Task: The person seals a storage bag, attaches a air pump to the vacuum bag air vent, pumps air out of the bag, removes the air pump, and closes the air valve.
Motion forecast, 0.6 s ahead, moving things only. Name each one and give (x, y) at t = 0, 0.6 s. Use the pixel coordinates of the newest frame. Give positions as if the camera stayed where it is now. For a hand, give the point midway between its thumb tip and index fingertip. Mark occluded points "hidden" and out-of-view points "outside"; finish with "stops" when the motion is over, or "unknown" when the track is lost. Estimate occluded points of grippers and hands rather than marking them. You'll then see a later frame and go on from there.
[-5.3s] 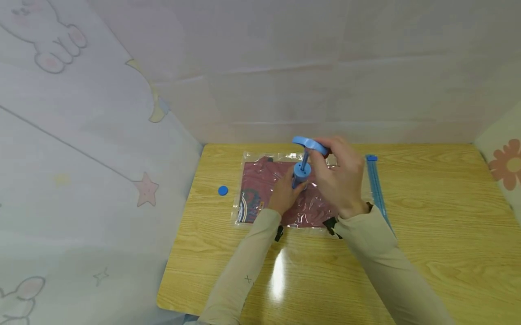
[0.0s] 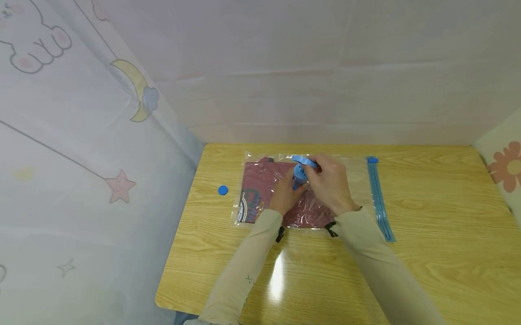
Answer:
right hand: (312, 163) (317, 151)

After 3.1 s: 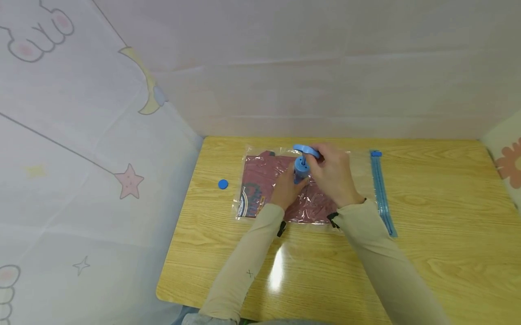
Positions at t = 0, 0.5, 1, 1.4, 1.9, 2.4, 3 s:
right hand: (313, 152) (311, 159) (310, 163) (310, 163) (312, 162) (312, 157) (316, 149)

